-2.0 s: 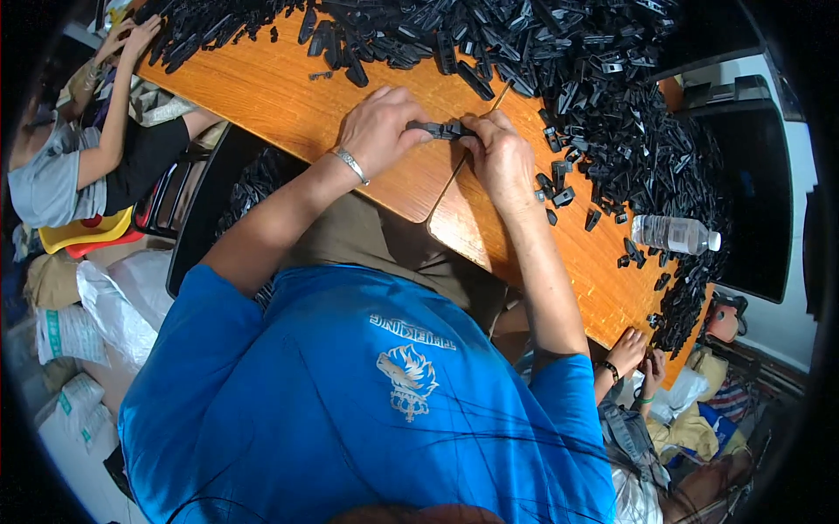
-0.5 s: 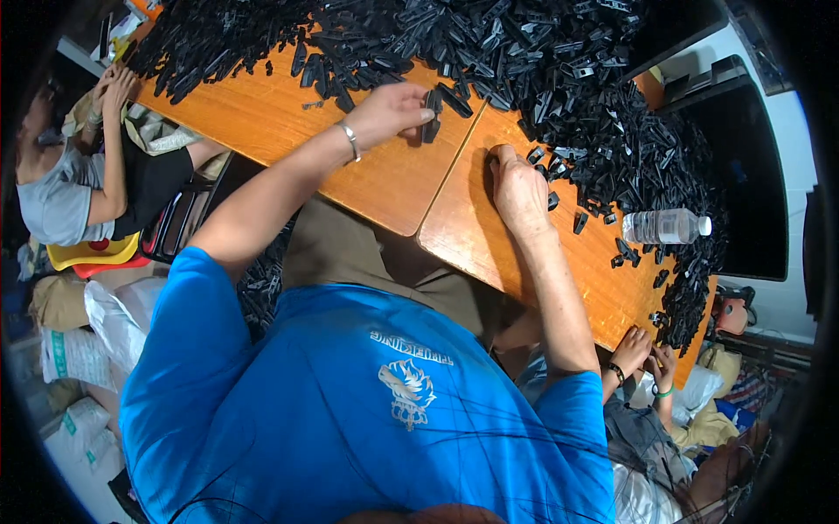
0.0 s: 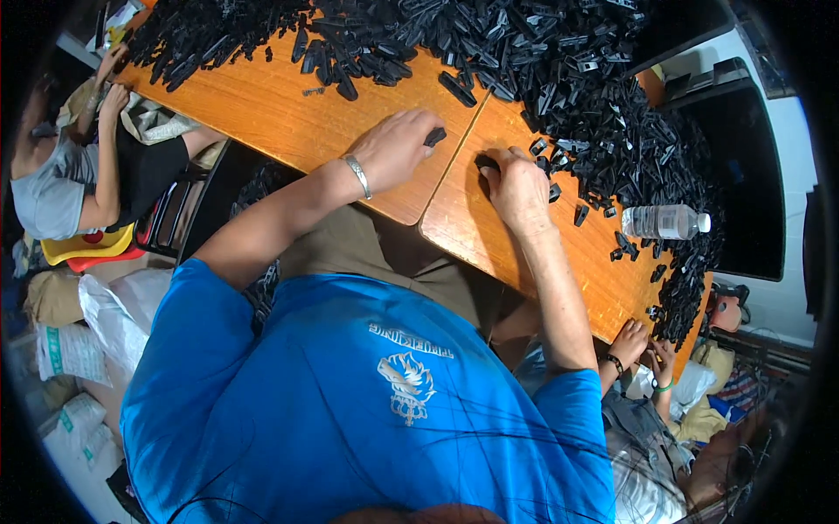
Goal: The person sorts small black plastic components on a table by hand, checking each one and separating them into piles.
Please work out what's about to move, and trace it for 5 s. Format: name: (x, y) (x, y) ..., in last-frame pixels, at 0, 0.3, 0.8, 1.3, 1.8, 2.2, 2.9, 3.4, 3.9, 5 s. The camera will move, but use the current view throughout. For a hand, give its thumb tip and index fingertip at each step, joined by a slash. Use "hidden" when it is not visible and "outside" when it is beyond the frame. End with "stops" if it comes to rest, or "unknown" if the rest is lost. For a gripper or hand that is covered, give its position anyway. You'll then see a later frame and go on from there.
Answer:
long black plastic clip body: (434, 136) (427, 141) (418, 137) (302, 164) hidden hidden hidden hidden hidden hidden
small black plastic clip lever: (486, 162) (460, 148) (437, 138) hidden hidden hidden hidden hidden hidden hidden
long black plastic clip body: (458, 89) (458, 89) (458, 89) (458, 89) (463, 92) (449, 104) (425, 126) (428, 126) (284, 167) hidden
small black plastic clip lever: hidden hidden hidden hidden (529, 168) (485, 162) (459, 133) (444, 129) hidden hidden
left hand: (423, 146)/(437, 120) (422, 145)/(432, 126) (410, 143)/(407, 133) (283, 166)/(293, 153) (446, 97)/(449, 85) (461, 106)/(449, 89) (420, 130)/(421, 115) (422, 134)/(419, 122) (272, 153)/(285, 142) (455, 117)/(483, 111)
right hand: (488, 171)/(491, 156) (457, 157)/(466, 143) (441, 143)/(440, 128) (486, 173)/(488, 160) (526, 177)/(529, 161) (475, 169)/(485, 157) (457, 150)/(466, 134) (445, 141)/(445, 122) (513, 168)/(514, 158) (483, 173)/(491, 158)

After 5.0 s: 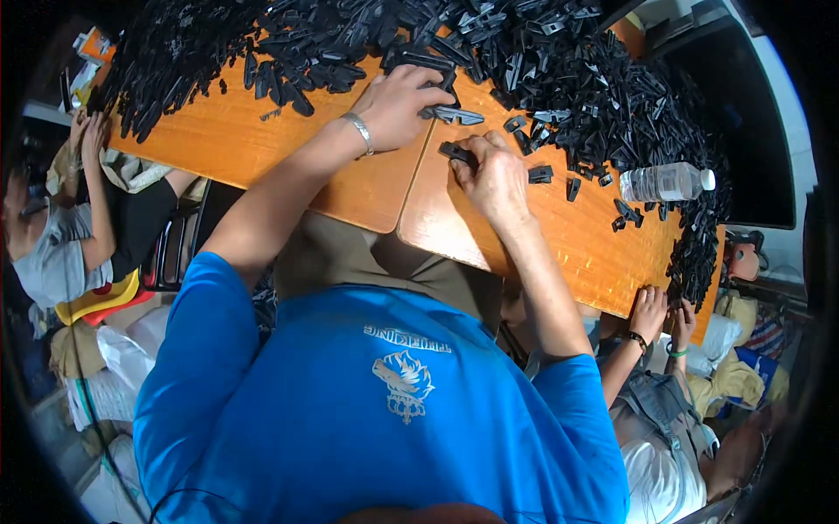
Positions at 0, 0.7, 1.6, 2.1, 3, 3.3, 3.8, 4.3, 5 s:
long black plastic clip body: (430, 111) (407, 131) (392, 161) (289, 195) hidden hidden hidden hidden hidden
small black plastic clip lever: (458, 153) (446, 158) (419, 158) hidden hidden hidden hidden hidden hidden
long black plastic clip body: (459, 115) (459, 115) (459, 115) (459, 115) (440, 114) (388, 161) (390, 164) (382, 160) hidden
small black plastic clip lever: hidden hidden hidden hidden (479, 146) (461, 166) (420, 159) (402, 156) hidden
left hand: (420, 113)/(448, 100) (401, 144)/(408, 124) (387, 165)/(383, 154) (274, 191)/(285, 173) (439, 133)/(432, 120) (387, 169)/(385, 150) (379, 172)/(374, 159) (379, 168)/(372, 157) (399, 109)/(409, 91)
right hand: (460, 166)/(465, 149) (448, 171)/(454, 156) (425, 170)/(421, 151) (470, 166)/(471, 156) (470, 156)/(476, 137) (459, 175)/(464, 159) (424, 175)/(427, 158) (408, 167)/(405, 150) (456, 144)/(450, 132)

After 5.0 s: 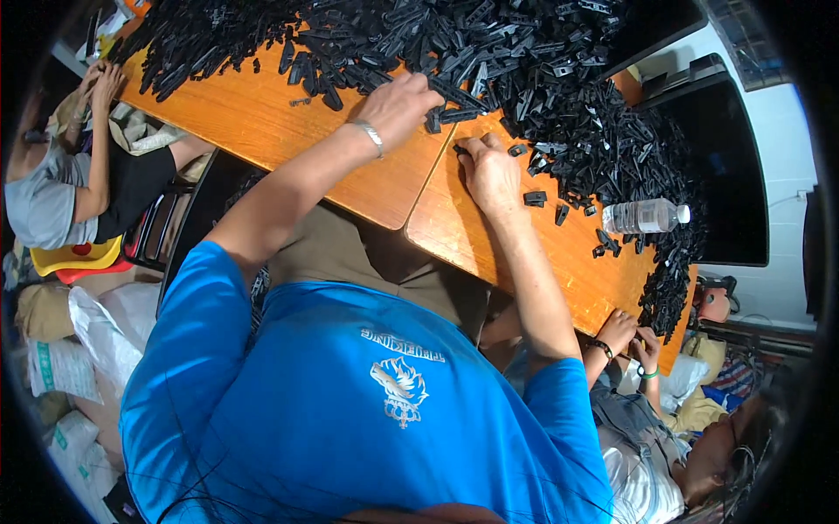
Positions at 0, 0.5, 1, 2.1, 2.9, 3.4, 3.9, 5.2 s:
long black plastic clip body: (434, 118) (425, 158) (417, 159) hidden hidden hidden hidden hidden
small black plastic clip lever: (461, 149) (463, 170) (446, 162) hidden hidden hidden hidden hidden
long black plastic clip body: (459, 115) (459, 115) (459, 115) (459, 115) (469, 148) (467, 162) (467, 162) hidden
small black plastic clip lever: hidden hidden hidden (494, 198) (492, 193) (471, 188) hidden hidden
left hand: (422, 117)/(434, 102) (415, 164)/(417, 150) (410, 164)/(409, 151) (389, 129)/(390, 115) (452, 144)/(454, 137) (457, 184)/(456, 173) (456, 186)/(453, 180) (273, 189)/(275, 174)
right hand: (466, 157)/(463, 145) (468, 178)/(470, 167) (447, 175)/(451, 158) (486, 204)/(500, 201) (491, 200)/(500, 195) (470, 199)/(475, 188) (468, 202)/(478, 186) (513, 199)/(521, 187)

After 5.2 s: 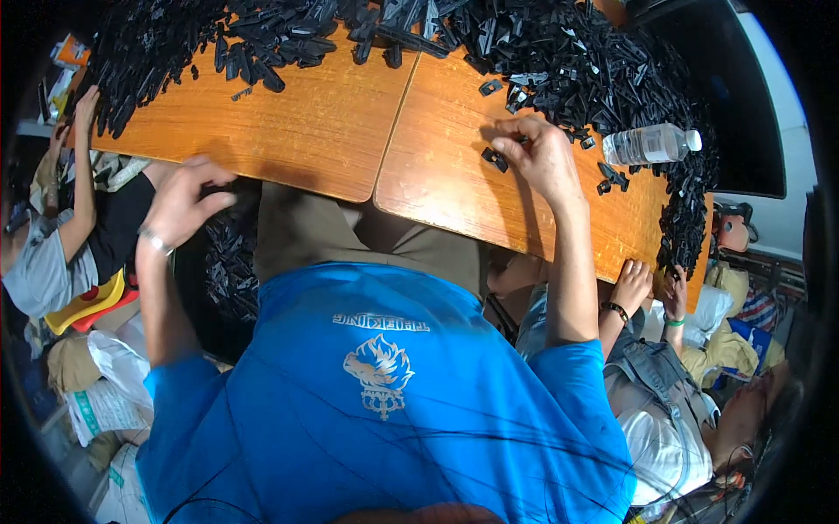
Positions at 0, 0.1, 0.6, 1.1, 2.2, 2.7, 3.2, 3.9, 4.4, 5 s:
long black plastic clip body: hidden hidden (430, 50) (423, 48) (422, 128) (413, 133) (409, 134) hidden hidden hidden
small black plastic clip lever: (494, 159) (486, 151) (472, 160) (466, 164) (411, 153) (440, 133) (425, 133) hidden hidden hidden
long black plastic clip body: hidden hidden hidden hidden (392, 56) (392, 56) (392, 56) (392, 56) (405, 67) (414, 123)
small black plastic clip lever: (519, 140) (519, 140) (519, 140) (519, 140) (519, 140) (519, 140) (519, 140) (507, 131) (501, 127) (501, 128)
left hand: (232, 195)/(230, 178) (221, 185)/(219, 166) (410, 52)/(416, 37) (408, 52)/(415, 30) (412, 120)/(417, 104) (402, 137)/(401, 127) (401, 141)/(395, 129) (355, 95)/(354, 87) (391, 68)/(398, 53) (417, 103)/(418, 100)
right hand: (492, 145)/(500, 130) (491, 160)/(498, 141) (477, 169)/(479, 157) (469, 175)/(473, 158) (414, 164)/(421, 146) (445, 144)/(450, 128) (425, 145)/(427, 130) (507, 142)/(506, 128) (502, 139)/(510, 123) (501, 136)/(511, 122)

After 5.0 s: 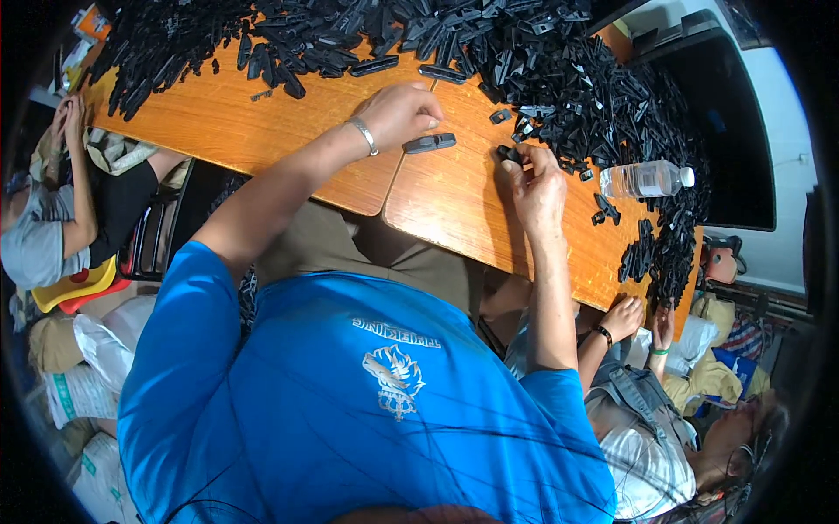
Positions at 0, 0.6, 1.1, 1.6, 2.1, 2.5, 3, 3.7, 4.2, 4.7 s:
long black plastic clip body: (429, 143) (428, 145) (403, 156) hidden hidden hidden hidden hidden hidden hidden
small black plastic clip lever: (509, 155) (456, 145) (424, 160) hidden hidden hidden hidden hidden hidden hidden
long black plastic clip body: (442, 73) (442, 73) (442, 73) (442, 73) (445, 100) (440, 138) (438, 152) (423, 153) (309, 181) hidden
small black plastic clip lever: hidden hidden (510, 154) (499, 154) (492, 177) (488, 181) (473, 175) (451, 154) hidden hidden
left hand: (432, 123)/(433, 120) (425, 153)/(420, 142) (384, 157)/(384, 143) (373, 105)/(378, 90) (434, 98)/(433, 90) (428, 142)/(429, 129) (419, 170)/(423, 159) (415, 157)/(414, 145) (285, 186)/(290, 172) (419, 125)/(420, 114)
right hand: (508, 163)/(519, 150) (461, 157)/(463, 140) (434, 166)/(435, 156) (499, 165)/(503, 146) (478, 180)/(485, 168) (484, 188)/(492, 175) (468, 186)/(475, 173) (452, 165)/(455, 146) (449, 167)/(452, 159) (508, 142)/(513, 133)

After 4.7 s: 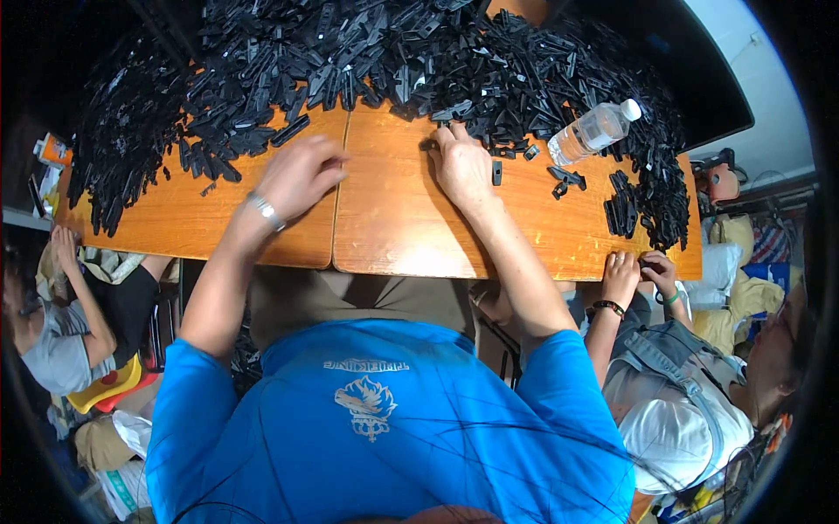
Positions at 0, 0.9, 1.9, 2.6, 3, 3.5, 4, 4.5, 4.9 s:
left hand: (338, 172)/(337, 162) (422, 143)/(439, 128) (414, 138)/(416, 129) (360, 207)/(369, 167) stops
right hand: (436, 152)/(438, 142) (436, 169)/(445, 157) (435, 172)/(438, 166) (485, 131)/(495, 117) (495, 105)/(504, 94) (468, 111)/(481, 94) (528, 123)/(533, 113) (493, 108)/(494, 90) (509, 114)/(512, 105)

